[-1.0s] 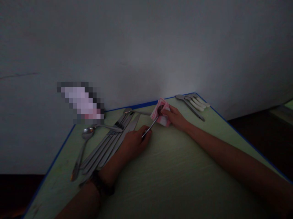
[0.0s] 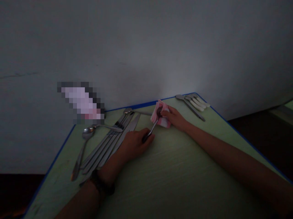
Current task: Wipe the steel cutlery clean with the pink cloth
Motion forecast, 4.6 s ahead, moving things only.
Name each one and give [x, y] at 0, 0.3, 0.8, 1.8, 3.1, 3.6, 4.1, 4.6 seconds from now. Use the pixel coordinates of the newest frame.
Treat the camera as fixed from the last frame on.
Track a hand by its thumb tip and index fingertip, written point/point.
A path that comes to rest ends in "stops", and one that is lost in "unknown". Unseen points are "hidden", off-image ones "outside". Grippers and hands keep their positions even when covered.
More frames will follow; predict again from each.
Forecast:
pink and white cloth: [162, 115] [162, 115] [162, 115] [160, 119] [159, 115] stops
left hand: [153, 137]/[149, 140] [153, 137]/[150, 140] [152, 135]/[151, 135] [151, 134]/[149, 138] [151, 134]/[149, 138] [152, 136]/[149, 141] [155, 140]/[151, 143] [152, 133]/[155, 144]
right hand: [162, 113]/[158, 110] [162, 113]/[159, 109] [169, 105]/[163, 108] [162, 109]/[159, 115] [166, 107]/[160, 104] [162, 115]/[156, 110] [159, 116]/[156, 112] [160, 113]/[159, 111]

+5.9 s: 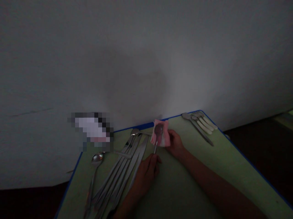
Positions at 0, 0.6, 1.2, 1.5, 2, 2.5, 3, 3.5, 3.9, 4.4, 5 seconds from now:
steel spoon: [156, 146] [157, 150] [158, 147] [158, 149] stops
pink and white cloth: [161, 134] [160, 137] [164, 131] [162, 134] [162, 135] [167, 131] [164, 133] [166, 131] [168, 132] [164, 134] [164, 133]
left hand: [156, 155]/[161, 164] [157, 158]/[162, 165] [159, 158]/[160, 152] [158, 157]/[162, 160] [159, 158]/[162, 163] [159, 158]/[164, 163] [159, 158]/[163, 161] [158, 157]/[162, 160] [159, 159]/[160, 170] [160, 162]/[159, 173] [159, 161]/[157, 175]
right hand: [166, 130]/[163, 130] [160, 134]/[158, 132] [169, 124]/[162, 124] [164, 128]/[161, 127] [161, 132]/[160, 130] [171, 126]/[165, 127] [166, 131]/[164, 127] [171, 125]/[167, 122] [172, 125]/[166, 124] [164, 130]/[161, 131] [163, 131]/[161, 129]

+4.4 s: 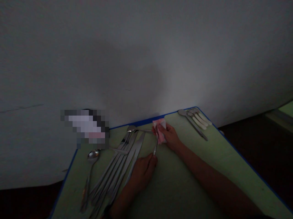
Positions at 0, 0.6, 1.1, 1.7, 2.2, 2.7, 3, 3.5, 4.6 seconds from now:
steel spoon: [156, 146] [155, 145] [156, 145] [155, 144] [154, 144] [152, 142] stops
pink and white cloth: [160, 130] [159, 129] [160, 130] [161, 130] [160, 129] [157, 128] [159, 125] [157, 126] [160, 122]
left hand: [156, 157]/[155, 168] [155, 156]/[153, 170] [154, 156]/[153, 169] [153, 155]/[153, 167] [152, 154]/[153, 166] stops
right hand: [160, 126]/[157, 128] [159, 127]/[157, 126] [164, 122]/[157, 126] [164, 122]/[160, 122] [165, 127]/[160, 126] [162, 128]/[161, 123] [163, 125]/[163, 121] [159, 129]/[160, 121] [172, 120]/[165, 118]

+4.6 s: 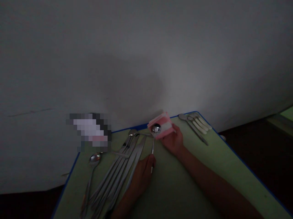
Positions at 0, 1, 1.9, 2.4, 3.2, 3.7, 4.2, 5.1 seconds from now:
pink and white cloth: [161, 126] hidden [164, 131] [156, 134] [162, 130] stops
left hand: [152, 156]/[154, 167] [155, 159]/[157, 171] [156, 157]/[158, 165] [154, 157]/[156, 164] [153, 158]/[153, 174] [153, 159]/[154, 175] [154, 158]/[155, 173] [155, 159]/[156, 169]

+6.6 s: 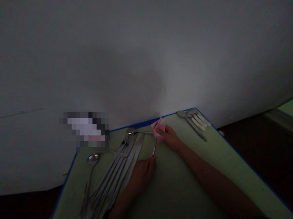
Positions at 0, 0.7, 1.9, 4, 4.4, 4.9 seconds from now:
steel spoon: [155, 145] [154, 145] [152, 144] [165, 159] [168, 157] [168, 161]
pink and white cloth: [158, 129] [157, 132] [153, 134] [177, 159] [182, 156] [181, 159]
right hand: [157, 130]/[156, 130] [157, 130]/[152, 138] [153, 132]/[152, 141] [175, 161]/[177, 163] [179, 158]/[181, 160] [181, 161]/[182, 161]

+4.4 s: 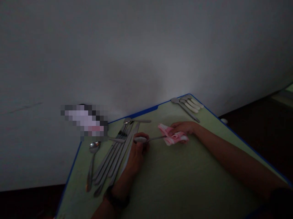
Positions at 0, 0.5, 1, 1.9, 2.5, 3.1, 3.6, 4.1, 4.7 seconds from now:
steel spoon: [158, 137] [159, 141] [158, 138] [159, 137] [150, 131] [149, 132] [150, 135] [152, 137] [152, 138]
pink and white cloth: [173, 136] [172, 139] [170, 137] [170, 136] [160, 127] [156, 127] [155, 133] stops
left hand: [142, 140]/[147, 138] [143, 135]/[149, 151] [139, 134]/[146, 133] [150, 137]/[148, 132] [141, 134]/[135, 127] [144, 135]/[136, 126] [150, 139]/[143, 127] [152, 140]/[148, 132] [154, 141]/[150, 133]
right hand: [169, 137]/[172, 140] [171, 140]/[174, 141] [170, 138]/[170, 139] [168, 137]/[169, 138] [161, 127]/[161, 129] [160, 132]/[154, 123] [158, 137]/[153, 131] [159, 138]/[155, 132] [157, 139]/[153, 134]

